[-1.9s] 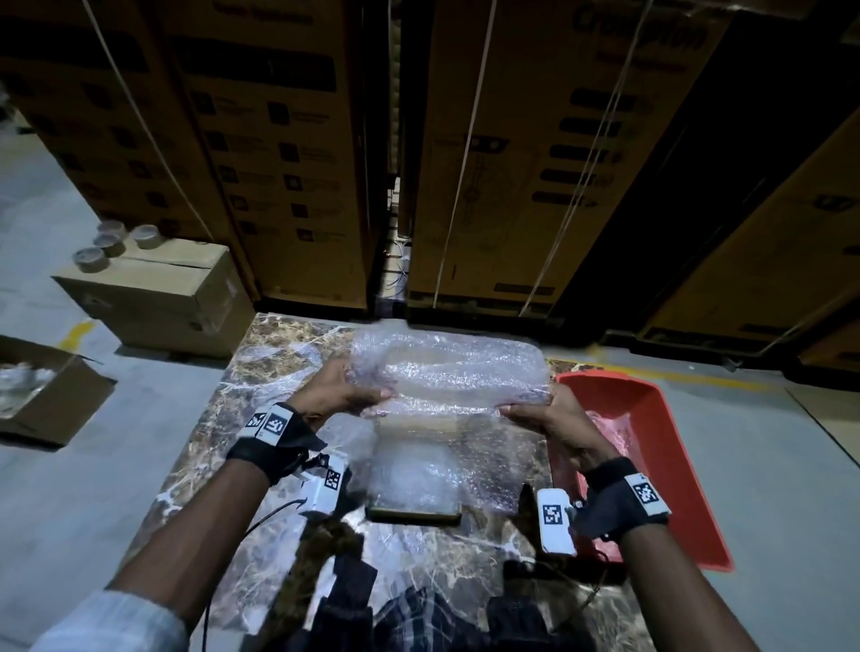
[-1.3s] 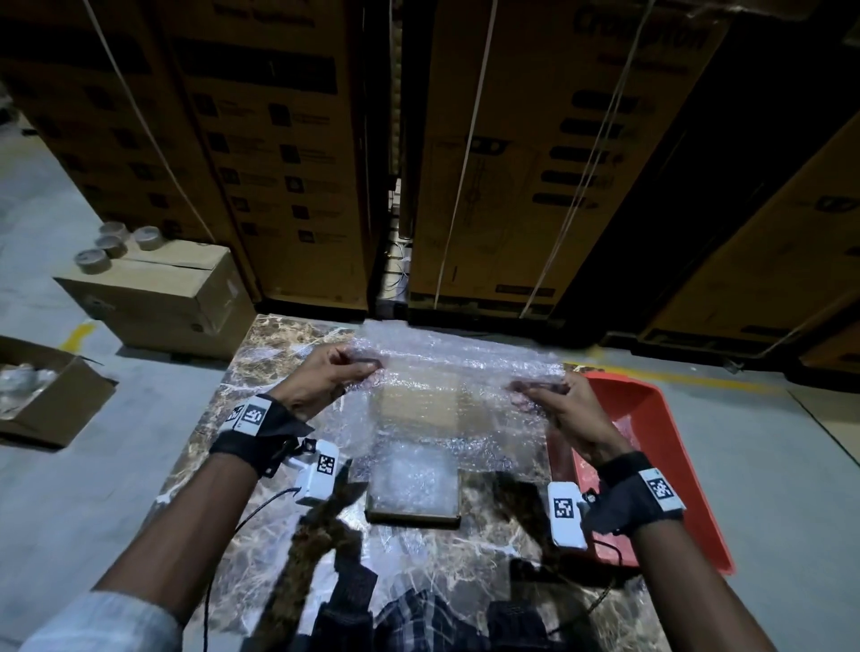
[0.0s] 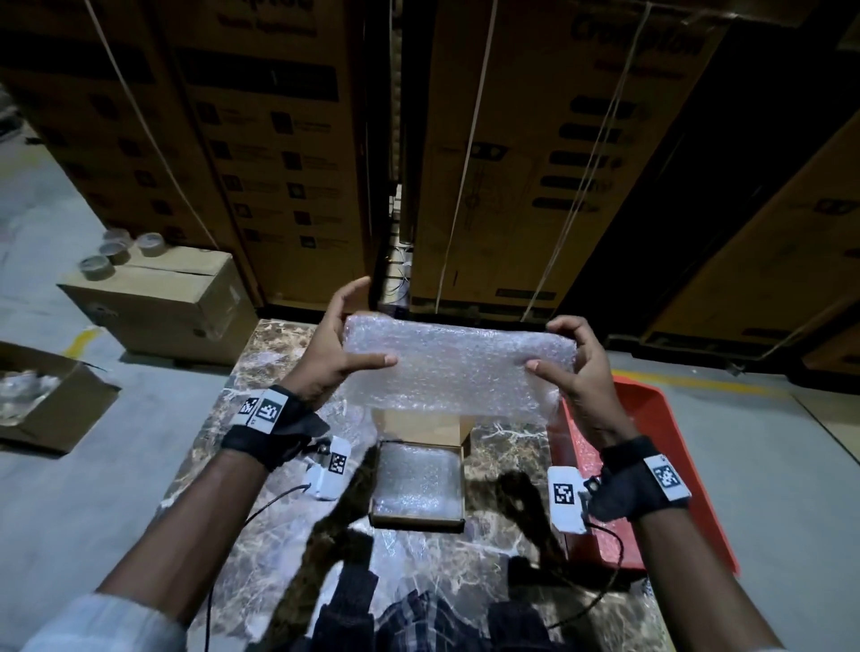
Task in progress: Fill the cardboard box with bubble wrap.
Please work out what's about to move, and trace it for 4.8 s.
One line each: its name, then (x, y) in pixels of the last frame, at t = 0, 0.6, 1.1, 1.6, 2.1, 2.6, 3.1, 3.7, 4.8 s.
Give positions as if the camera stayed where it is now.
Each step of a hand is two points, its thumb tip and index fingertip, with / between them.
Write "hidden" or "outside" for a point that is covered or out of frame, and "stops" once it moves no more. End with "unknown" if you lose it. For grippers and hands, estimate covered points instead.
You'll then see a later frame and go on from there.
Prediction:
clear bubble wrap sheet: (457, 367) (478, 378) (447, 407) (451, 413) (444, 421) (437, 423) (433, 443) (422, 479) (425, 471)
left hand: (395, 362)/(375, 293) (402, 351)/(409, 353) (405, 367)/(385, 358) (404, 407)/(387, 405) (398, 435)/(363, 406) (375, 410)/(378, 408) (336, 416)/(368, 422) (362, 453)/(364, 436) (369, 441)/(356, 420)
right hand: (526, 366)/(545, 332) (546, 367)/(556, 323) (516, 409)/(534, 385) (517, 412)/(538, 395) (496, 440)/(510, 431) (510, 433)/(508, 426) (505, 422)/(501, 423) (481, 469)/(487, 453) (484, 454)/(504, 438)

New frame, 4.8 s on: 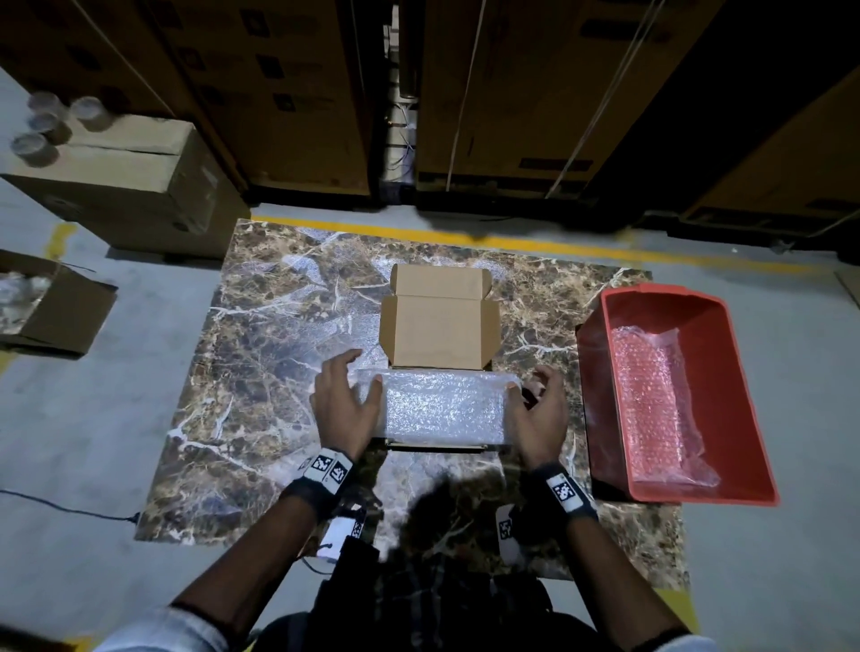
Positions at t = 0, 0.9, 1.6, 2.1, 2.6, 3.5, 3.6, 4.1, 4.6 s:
left hand: (379, 378)/(362, 353) (385, 425)/(393, 390) (401, 427)/(388, 389) (396, 415)/(387, 384) (396, 412)/(395, 375) (378, 397)/(381, 378) (385, 407)/(389, 392) (401, 401)/(394, 403) (394, 411)/(389, 387)
right hand: (511, 385)/(534, 367) (493, 415)/(479, 387) (477, 422)/(487, 393) (487, 419)/(488, 389) (469, 418)/(482, 375) (484, 409)/(492, 378) (485, 410)/(485, 383) (480, 410)/(490, 401) (487, 407)/(488, 393)

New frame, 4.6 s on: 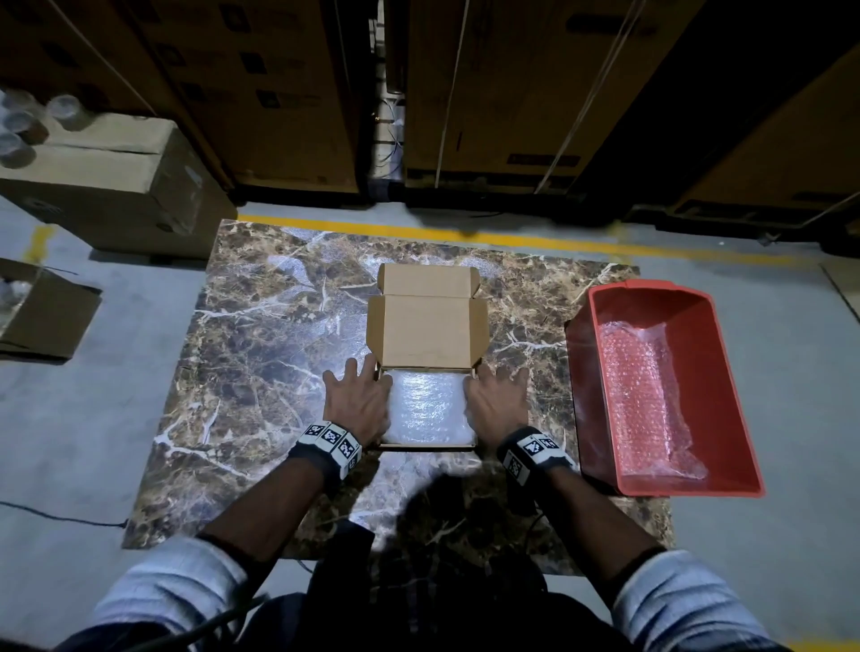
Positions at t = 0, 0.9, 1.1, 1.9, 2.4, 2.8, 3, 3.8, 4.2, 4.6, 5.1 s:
clear bubble wrap sheet: (427, 407) (425, 408) (427, 410) (425, 407) (425, 414) (424, 423) stops
small cardboard box with lid: (427, 359) (427, 359) (427, 359) (427, 359) (419, 364) (411, 370) stops
left hand: (384, 412)/(378, 388) (386, 423)/(376, 399) (392, 427)/(381, 392) (385, 422)/(381, 375) (394, 439)/(375, 394) (388, 442)/(370, 416) (384, 419)/(369, 398) (379, 422)/(371, 398) (380, 424)/(371, 403) (389, 440)/(374, 388) (389, 446)/(372, 393)
right hand: (477, 405)/(477, 391) (467, 417)/(472, 396) (466, 423)/(477, 387) (473, 413)/(473, 390) (476, 415)/(469, 372) (474, 421)/(466, 383) (473, 416)/(469, 400) (464, 419)/(470, 434) (474, 412)/(468, 391) (473, 418)/(466, 397) (476, 426)/(463, 393)

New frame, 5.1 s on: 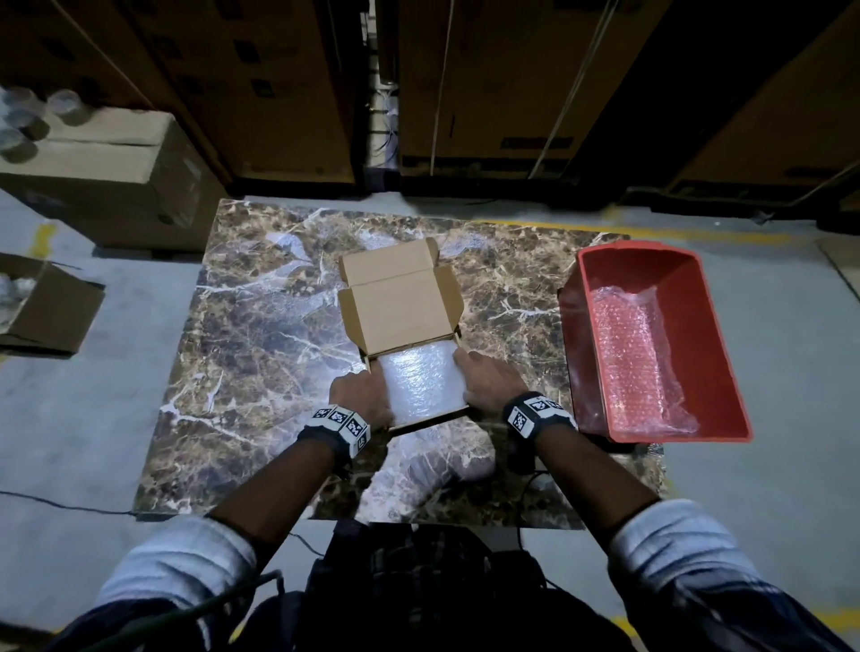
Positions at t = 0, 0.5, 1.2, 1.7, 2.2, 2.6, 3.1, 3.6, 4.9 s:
clear bubble wrap sheet: (637, 362) (637, 362) (637, 362) (637, 362) (609, 343) (606, 341) (674, 312) (574, 268) (418, 277)
small cardboard box with lid: (406, 337) (407, 339) (382, 361) (385, 371) stops
left hand: (388, 408)/(371, 358) (382, 409)/(375, 378) (434, 421)/(417, 418) (482, 347)/(477, 352) (536, 349)/(537, 355) (539, 350)/(539, 355) (574, 327)/(568, 314) (541, 241)/(547, 233) (331, 239)/(349, 242)
right hand: (472, 386)/(459, 356) (481, 385)/(488, 394) (484, 338)/(474, 341) (609, 277)/(617, 295) (620, 335)/(639, 327) (619, 326)/(626, 319) (673, 300)/(684, 307) (619, 258)/(643, 236) (513, 245)/(499, 243)

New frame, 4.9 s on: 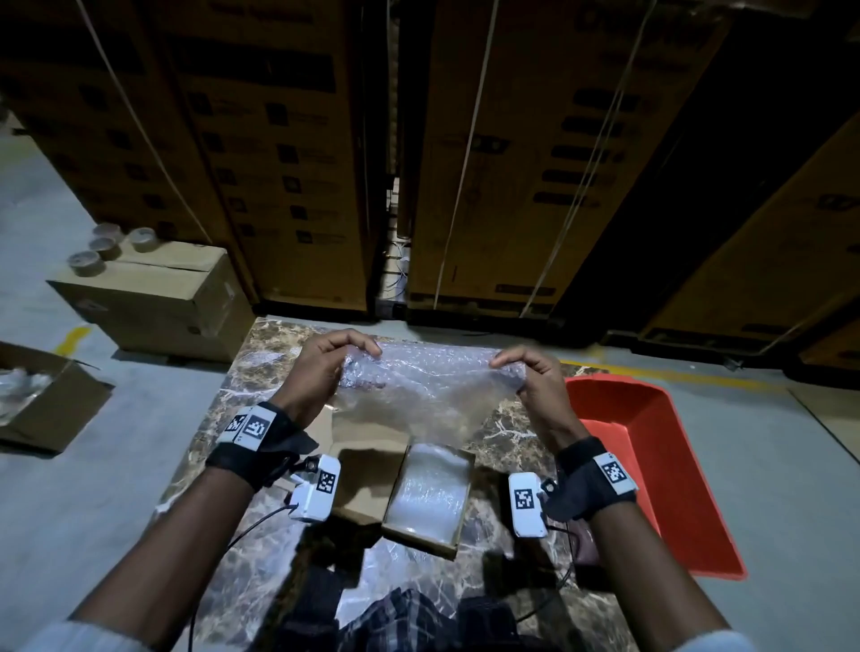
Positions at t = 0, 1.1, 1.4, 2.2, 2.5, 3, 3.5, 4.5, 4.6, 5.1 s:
clear bubble wrap sheet: (430, 386) (427, 404) (438, 425) (438, 428) (439, 431) (437, 422) (449, 413) (441, 428) stops
left hand: (362, 354)/(378, 357) (398, 380)/(384, 323) (408, 399)/(388, 382) (410, 392)/(398, 384) (393, 411)/(398, 398) (367, 395)/(394, 376) (371, 376)/(398, 376) (413, 397)/(408, 392) (411, 410)/(401, 400) (399, 418)/(400, 405)
right hand: (505, 368)/(493, 365) (482, 407)/(489, 382) (491, 387)/(489, 378) (489, 417)/(493, 406) (493, 410)/(495, 407) (515, 413)/(497, 395) (538, 372)/(513, 384) (491, 425)/(498, 403) (490, 427)/(499, 404) (495, 442)/(497, 420)

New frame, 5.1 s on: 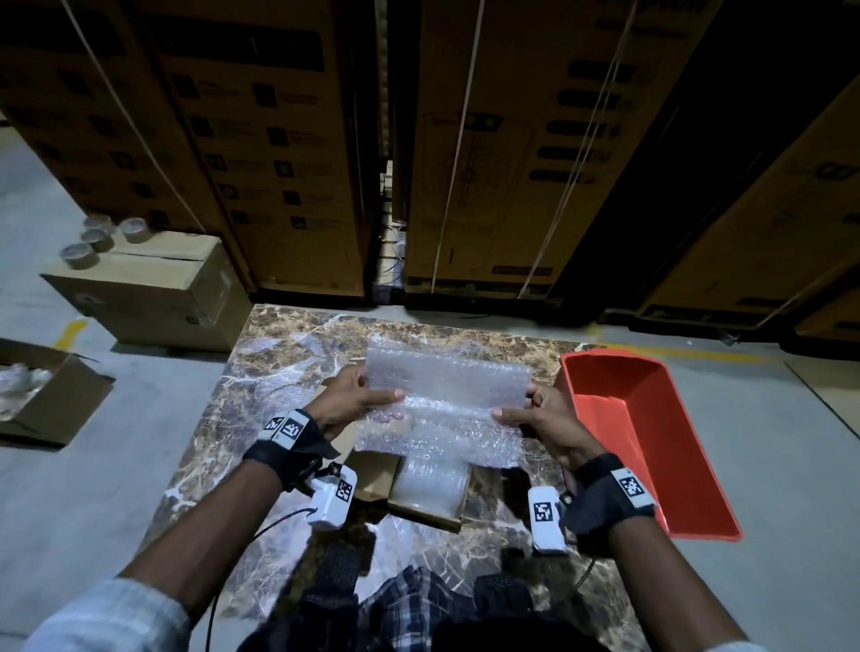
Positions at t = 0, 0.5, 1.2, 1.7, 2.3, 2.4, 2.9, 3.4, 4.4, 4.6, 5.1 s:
clear bubble wrap sheet: (445, 402) (439, 395) (444, 440) (445, 455) (432, 448) (433, 452) (444, 455) (438, 466) (436, 467) (435, 465) (429, 459)
small cardboard box with lid: (395, 473) (395, 473) (395, 473) (395, 473) (395, 473) (395, 473) (395, 473) (395, 473) (395, 473) (386, 439) (429, 406)
left hand: (401, 396)/(402, 383) (380, 386)/(385, 372) (399, 425)/(394, 396) (413, 425)/(405, 426) (411, 437)/(407, 435) (412, 442)/(408, 438) (414, 480)/(390, 480) (417, 496)/(403, 472) (419, 502)/(413, 509) (436, 509)/(410, 515) (383, 473)/(384, 454)
right hand: (496, 417)/(498, 395) (503, 405)/(496, 396) (495, 446)/(502, 421) (502, 450)/(506, 418) (485, 443)/(490, 431) (486, 439)/(489, 432) (473, 407)/(470, 406) (447, 412)/(444, 416) (456, 433)/(436, 416) (443, 435)/(448, 433) (463, 481)/(465, 457)

